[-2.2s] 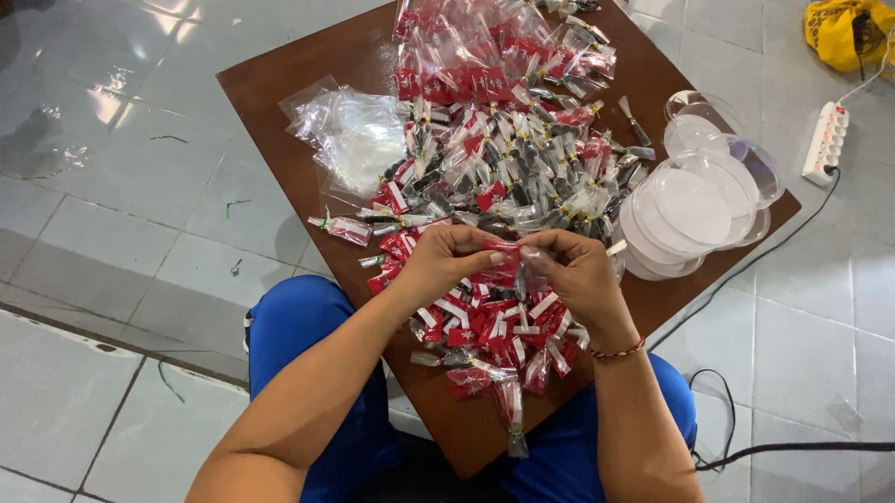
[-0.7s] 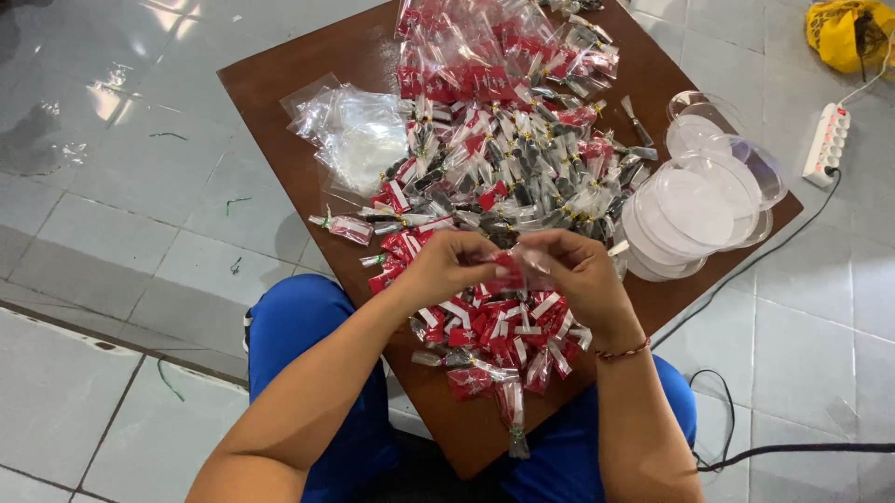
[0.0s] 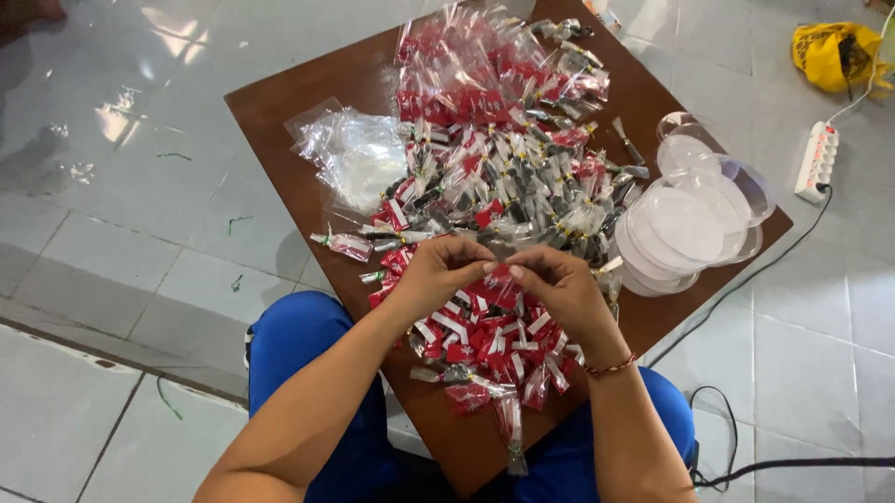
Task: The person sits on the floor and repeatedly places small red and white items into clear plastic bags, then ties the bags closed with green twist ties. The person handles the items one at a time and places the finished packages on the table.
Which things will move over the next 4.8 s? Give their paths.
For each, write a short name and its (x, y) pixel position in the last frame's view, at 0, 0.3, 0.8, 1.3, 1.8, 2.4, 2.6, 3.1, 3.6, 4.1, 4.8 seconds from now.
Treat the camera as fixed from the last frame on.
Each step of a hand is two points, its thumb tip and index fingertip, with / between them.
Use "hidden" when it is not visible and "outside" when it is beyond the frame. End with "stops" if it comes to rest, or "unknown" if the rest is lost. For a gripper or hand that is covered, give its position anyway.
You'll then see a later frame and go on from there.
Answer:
clear plastic bag filled with red items: (499, 285) (502, 279) (500, 280) (500, 278) (498, 275) (498, 259) (472, 185) (480, 92) (451, 97) hidden hidden
left hand: (493, 270)/(492, 260) (493, 266)/(496, 256) (493, 267)/(494, 256) (494, 268)/(496, 260) (489, 262)/(492, 254) (472, 246)/(475, 237) (448, 182)/(447, 179) (473, 79)/(469, 77) (423, 98)/(422, 92) (349, 181)/(318, 169) (337, 177)/(335, 173)
right hand: (512, 272)/(510, 262) (515, 266)/(512, 255) (511, 273)/(507, 260) (514, 267)/(511, 260) (524, 253)/(511, 258) (542, 244)/(533, 241) (553, 242)/(544, 241) (540, 250)/(534, 246) (532, 261)/(524, 249) (523, 261)/(520, 256) (522, 261)/(519, 255)

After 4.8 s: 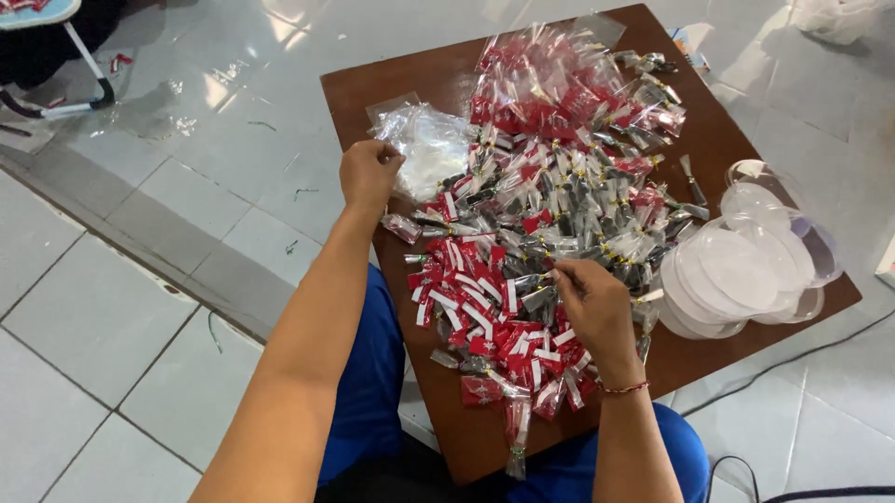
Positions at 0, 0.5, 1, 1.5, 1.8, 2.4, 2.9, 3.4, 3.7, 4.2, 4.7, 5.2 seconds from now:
small clear plastic bag: (410, 156) (550, 258) (531, 283) (533, 288) (535, 289) (537, 289) (540, 286) (537, 289) (535, 287) (527, 291) (531, 287) (533, 285)
left hand: (400, 162)/(399, 158) (526, 268)/(536, 263) (535, 263)/(536, 264) (537, 259)/(538, 261) (540, 259)/(539, 261) (537, 260)/(536, 266) (539, 254)/(541, 265) stops
right hand: (557, 269)/(555, 264) (555, 267)/(563, 248) (534, 266)/(530, 267) (541, 267)/(535, 272) (545, 267)/(541, 271) (545, 268)/(544, 270) (551, 267)/(549, 268) (553, 264)/(546, 267) (546, 270)/(543, 271) (532, 272)/(530, 282) (537, 268)/(534, 281) (545, 263)/(538, 275)

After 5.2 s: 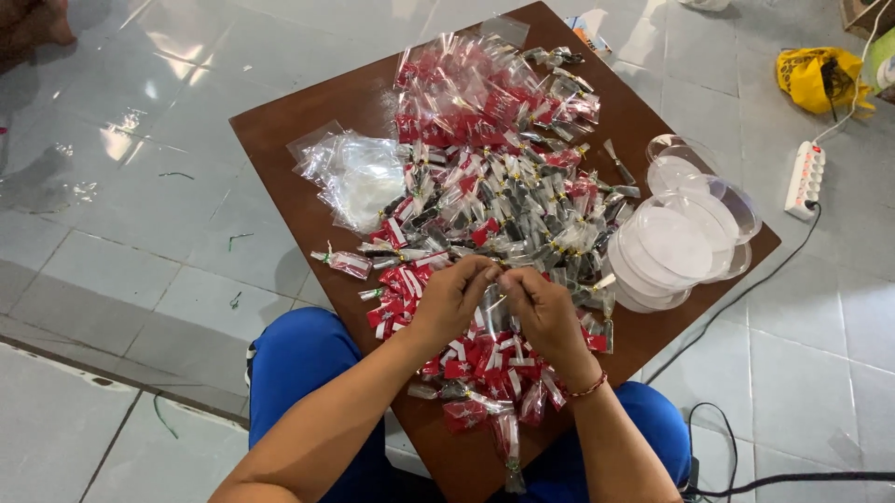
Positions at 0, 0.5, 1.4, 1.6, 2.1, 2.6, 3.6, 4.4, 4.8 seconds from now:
small clear plastic bag: (495, 300) (494, 299) (493, 299) (492, 297) (492, 300) (491, 306) (494, 305) (506, 305) (514, 292)
left hand: (490, 273)/(497, 272) (493, 275)/(494, 279) (489, 270)/(495, 277) (485, 264)/(491, 273) (493, 275)/(493, 274) (492, 276)/(496, 274) (487, 281)/(496, 276) (498, 297)/(501, 289) (498, 312)/(501, 303)
right hand: (502, 277)/(497, 289) (504, 277)/(498, 287) (506, 277)/(500, 282) (505, 276)/(499, 280) (503, 280)/(498, 287) (506, 279)/(502, 285) (499, 283)/(495, 283) (510, 272)/(504, 274) (532, 262)/(524, 266)

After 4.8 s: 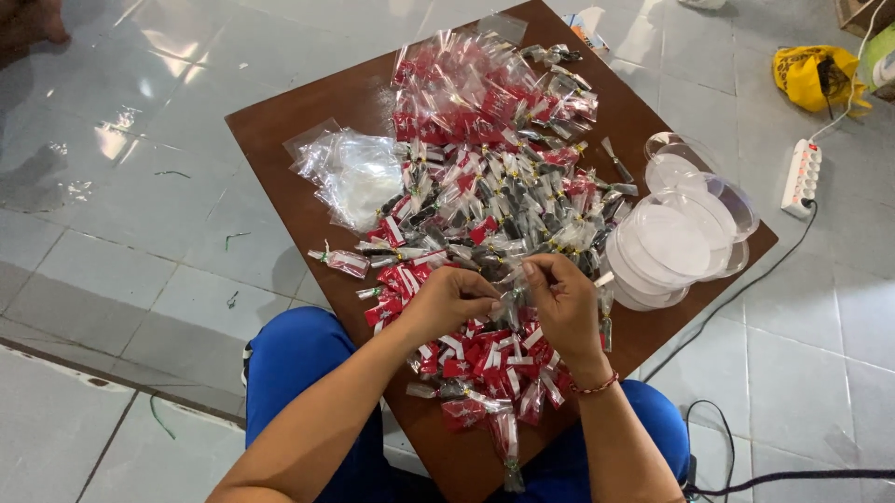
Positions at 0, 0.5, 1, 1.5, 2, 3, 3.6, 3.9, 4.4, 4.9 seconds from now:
small clear plastic bag: (513, 291) (524, 284) (518, 281) (520, 283) (516, 283) (485, 301) (489, 305) (492, 310) (491, 306) (493, 302)
left hand: (497, 311)/(500, 301) (506, 301)/(511, 297) (504, 288)/(503, 290) (506, 293)/(503, 291) (499, 289)/(499, 284) (489, 275)/(490, 267) (488, 279)/(492, 279) stops
right hand: (531, 261)/(523, 264) (550, 254)/(540, 258) (547, 253)/(535, 257) (546, 252)/(536, 256) (544, 254)/(534, 258) (490, 285)/(486, 285) (497, 276)/(497, 288) (500, 279)/(501, 285) (497, 277)/(492, 276) (501, 277)/(497, 276)

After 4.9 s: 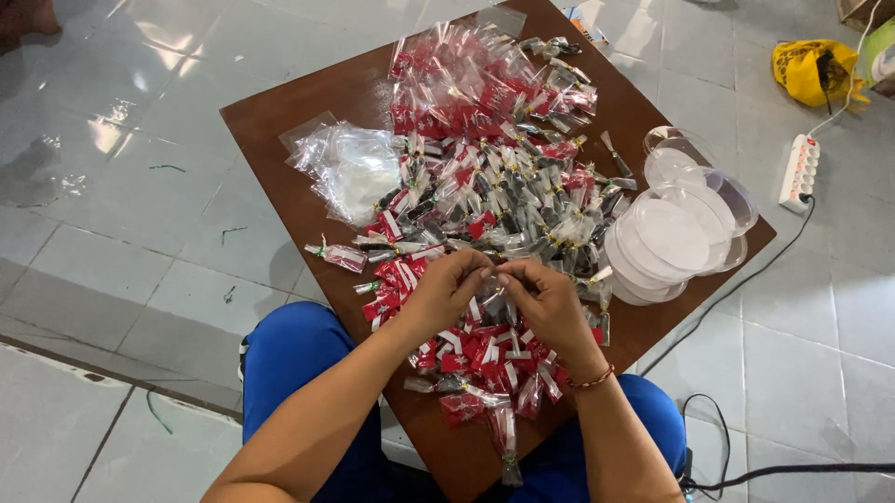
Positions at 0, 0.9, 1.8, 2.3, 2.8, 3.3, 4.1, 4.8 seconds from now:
small clear plastic bag: (491, 296) (492, 288) (497, 275) (491, 272) (471, 246) (470, 244) (487, 254) (497, 256)
small red and white item: hidden hidden hidden hidden hidden (475, 291) (526, 245) (526, 249)
left hand: (487, 272)/(492, 273) (485, 282)/(488, 281) (486, 274)/(494, 262) (486, 281)/(496, 262) (448, 240)/(460, 227) (452, 243)/(462, 234) (464, 254)/(474, 243) (477, 265)/(484, 250)
right hand: (499, 271)/(494, 270) (503, 270)/(498, 263) (492, 279)/(493, 272) (490, 294)/(493, 263) (469, 328)/(474, 285) (477, 314)/(471, 302) (539, 256)/(528, 236) (547, 256)/(549, 246)

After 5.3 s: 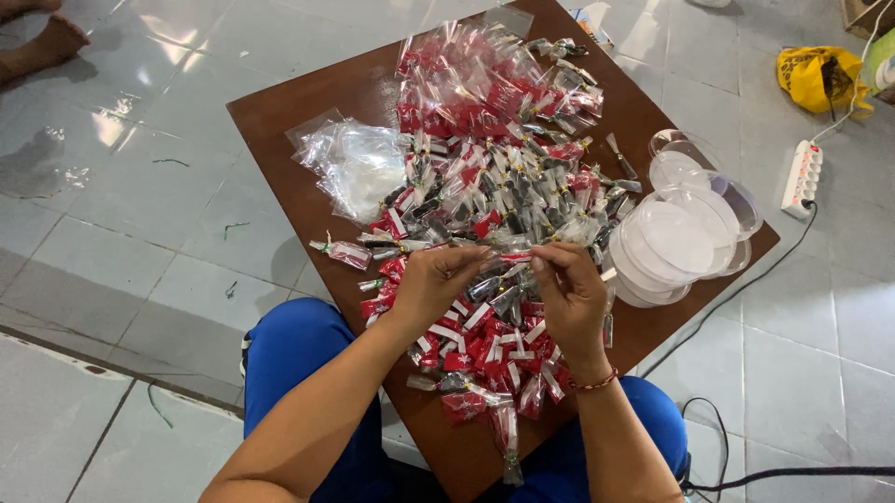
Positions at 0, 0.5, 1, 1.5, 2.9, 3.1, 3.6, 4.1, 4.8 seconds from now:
small red and white item: (517, 257) (519, 253) (529, 252) (546, 247) (520, 259) (539, 254) (520, 258) (504, 263) (513, 262)
left hand: (482, 263)/(489, 250) (481, 264)/(490, 253) (481, 267)/(490, 254) (480, 262)/(488, 250) (479, 265)/(488, 254) (479, 266)/(490, 255) (479, 265)/(489, 255) (479, 266)/(489, 256) (494, 279)/(493, 226)
right hand: (542, 258)/(537, 251) (543, 258)/(537, 252) (556, 258)/(547, 251) (556, 258)/(558, 245) (517, 264)/(519, 251) (535, 258)/(536, 249) (520, 263)/(515, 254) (509, 270)/(507, 259) (513, 271)/(516, 265)

